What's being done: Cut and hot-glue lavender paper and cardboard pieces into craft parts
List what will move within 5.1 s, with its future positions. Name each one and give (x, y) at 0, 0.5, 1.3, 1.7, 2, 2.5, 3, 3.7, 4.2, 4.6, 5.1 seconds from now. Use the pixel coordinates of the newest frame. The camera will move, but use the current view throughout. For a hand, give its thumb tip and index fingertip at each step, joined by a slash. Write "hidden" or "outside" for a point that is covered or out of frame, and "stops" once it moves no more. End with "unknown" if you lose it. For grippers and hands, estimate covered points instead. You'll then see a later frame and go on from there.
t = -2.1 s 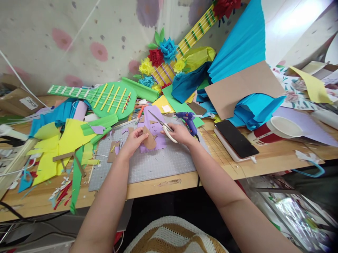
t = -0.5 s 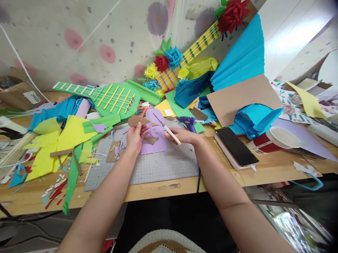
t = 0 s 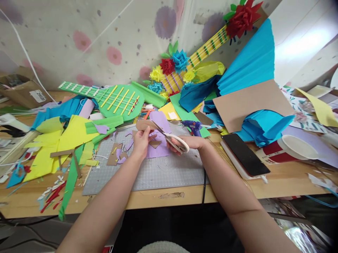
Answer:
left hand: (151, 125)/(150, 127) (157, 129)/(158, 129) stops
right hand: (171, 139)/(170, 150) (175, 146)/(174, 144) (174, 143)/(177, 142) (173, 141)/(177, 141) (174, 145)/(174, 151) (174, 140)/(175, 152) (175, 140)/(177, 151) (174, 140)/(178, 150) (175, 140)/(179, 148) stops

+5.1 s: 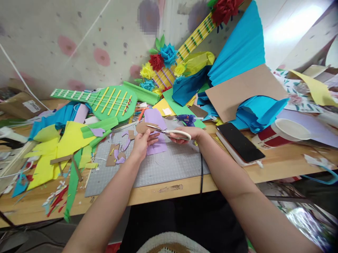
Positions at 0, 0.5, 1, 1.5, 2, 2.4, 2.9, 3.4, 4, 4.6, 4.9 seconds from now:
white-handled scissors: (168, 132) (168, 134) (168, 134) (165, 124) (166, 124) (167, 126) (167, 126) (180, 129) stops
rounded brown cardboard piece: (144, 127) (144, 126) (144, 125) (123, 120) (151, 131) (140, 127) (127, 122) (129, 126) (136, 128) hidden hidden
lavender paper sheet: (155, 134) (155, 134) (155, 134) (155, 134) (155, 134) (155, 134) (155, 134) (151, 136) (169, 110) (157, 125) (158, 129)
left hand: (151, 128)/(153, 128) (152, 128)/(152, 129) (148, 126)/(148, 126) (128, 125)/(121, 125) (150, 132)/(145, 129) (138, 129)/(136, 128) (129, 126)/(124, 126) (129, 125)/(124, 124) (136, 128)/(129, 123) (151, 133)/(148, 128) (155, 138)/(152, 131)
right hand: (168, 135)/(175, 141) (170, 140)/(175, 143) (169, 139)/(174, 144) (165, 133)/(171, 127) (166, 129)/(173, 123) (167, 131)/(172, 127) (167, 130)/(167, 127) (151, 153)/(155, 141) (174, 114)/(168, 109) (157, 132)/(157, 131) (157, 132)/(155, 126)

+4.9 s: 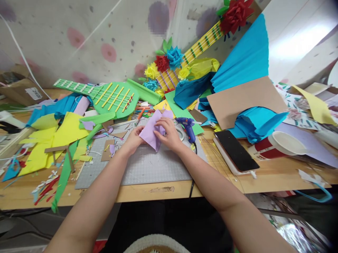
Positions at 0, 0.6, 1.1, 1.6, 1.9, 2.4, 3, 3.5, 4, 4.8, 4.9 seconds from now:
rounded brown cardboard piece: hidden hidden hidden hidden hidden hidden hidden (141, 126) (143, 128) (148, 130) (148, 131)
lavender paper sheet: (155, 128) (155, 122) (155, 123) (155, 110) (149, 114) (153, 110) (151, 113) (160, 119) (161, 119) (163, 124) (163, 124)
blue hot glue gun: (187, 124) (187, 124) (187, 124) (187, 124) (187, 124) (187, 124) (187, 124) (187, 124) (187, 124) (191, 119) (191, 118)
left hand: (152, 137)/(150, 130) (150, 132)/(149, 130) (150, 132)/(146, 129) (146, 127)/(143, 124) (148, 127)/(146, 125) (152, 130)/(150, 127) (152, 131)/(146, 128) (143, 124)/(141, 124) (145, 126)/(142, 125) (147, 131)/(149, 129) (147, 131)/(149, 129)
right hand: (155, 131)/(154, 126) (153, 141)/(144, 135) (155, 135)/(148, 127) (161, 127)/(157, 118) (152, 132)/(152, 130) (154, 132)/(157, 131) (155, 130)/(157, 131) (159, 130)/(161, 126) (153, 134)/(158, 129) unknown

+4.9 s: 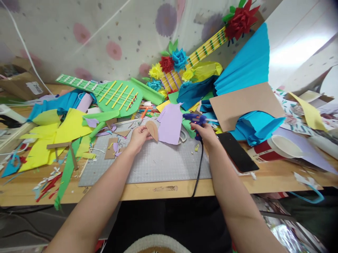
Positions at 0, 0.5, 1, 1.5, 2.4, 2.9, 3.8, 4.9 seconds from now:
blue hot glue gun: (195, 119) (177, 128) (189, 121) (179, 130) (172, 137) (174, 133) (175, 131) (175, 134)
left hand: (151, 130)/(153, 128) (156, 132)/(158, 130) (151, 129)/(155, 128) (146, 122)/(157, 126) (147, 123)/(159, 125) (150, 125)/(160, 128) (152, 126)/(160, 128) (149, 124)/(160, 125)
right hand: (192, 123)/(193, 125) (172, 133)/(175, 137) (183, 123)/(182, 130) (175, 135)/(177, 140) (170, 143)/(173, 144) (170, 138)/(171, 137) (171, 136)/(170, 134) (171, 140)/(170, 137)

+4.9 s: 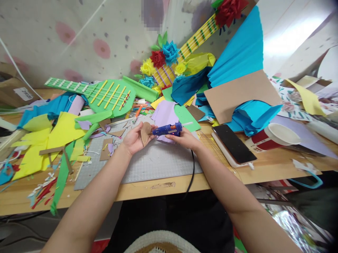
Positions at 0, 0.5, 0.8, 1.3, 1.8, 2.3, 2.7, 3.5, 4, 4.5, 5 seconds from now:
rounded brown cardboard piece: (146, 133) (147, 134) (147, 133) (148, 135) (148, 136) (147, 134) (147, 133) (139, 127) (139, 126) (141, 128) (146, 129)
lavender paper sheet: (165, 117) (165, 117) (165, 117) (165, 117) (165, 117) (165, 117) (165, 117) (165, 117) (165, 117) (154, 107) (151, 119)
blue hot glue gun: (169, 130) (172, 125) (170, 128) (170, 128) (173, 124) (168, 131) (169, 126) (191, 120) stops
left hand: (142, 123)/(154, 123) (145, 124)/(156, 125) (144, 123)/(154, 123) (146, 124)/(154, 124) (146, 125)/(158, 125) (144, 123)/(154, 125) (144, 123)/(154, 124) (132, 117)/(143, 116) (132, 116)/(144, 117) (134, 116)/(148, 120) (141, 118)/(149, 122)
right hand: (166, 136)/(165, 134) (168, 130)/(168, 130) (167, 135)/(169, 137) (166, 134)/(167, 135) (168, 129)/(169, 130) (165, 138)/(164, 135) (166, 133)/(165, 131) (186, 122)/(190, 123) (176, 137)/(182, 137) (167, 118)/(164, 116) (174, 115)/(169, 112)

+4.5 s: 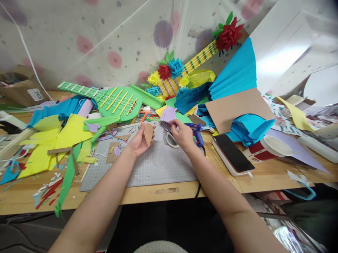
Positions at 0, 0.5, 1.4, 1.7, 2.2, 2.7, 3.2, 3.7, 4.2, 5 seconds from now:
rounded brown cardboard piece: (148, 133) (153, 134) hidden hidden hidden (157, 135) (158, 136) (158, 136) (156, 138) hidden
lavender paper sheet: (168, 115) (164, 125) (159, 125) (159, 125) (158, 125) (164, 128) (165, 128) (165, 128) (167, 129) (162, 127)
left hand: (142, 122)/(155, 126) (149, 124)/(156, 127) (157, 128)/(159, 136) (157, 127)/(159, 135) (157, 127)/(159, 136) (157, 130)/(160, 132) (156, 130)/(157, 130) (156, 129)/(158, 130) (159, 130)/(159, 129) (160, 141)/(160, 130)
right hand: (173, 125)/(170, 123) (180, 122)/(175, 120) (170, 125)/(163, 121) (169, 126)/(161, 122) (174, 127)/(162, 122) (167, 133)/(166, 126) (166, 138)/(165, 132) (164, 139)/(161, 133) unknown

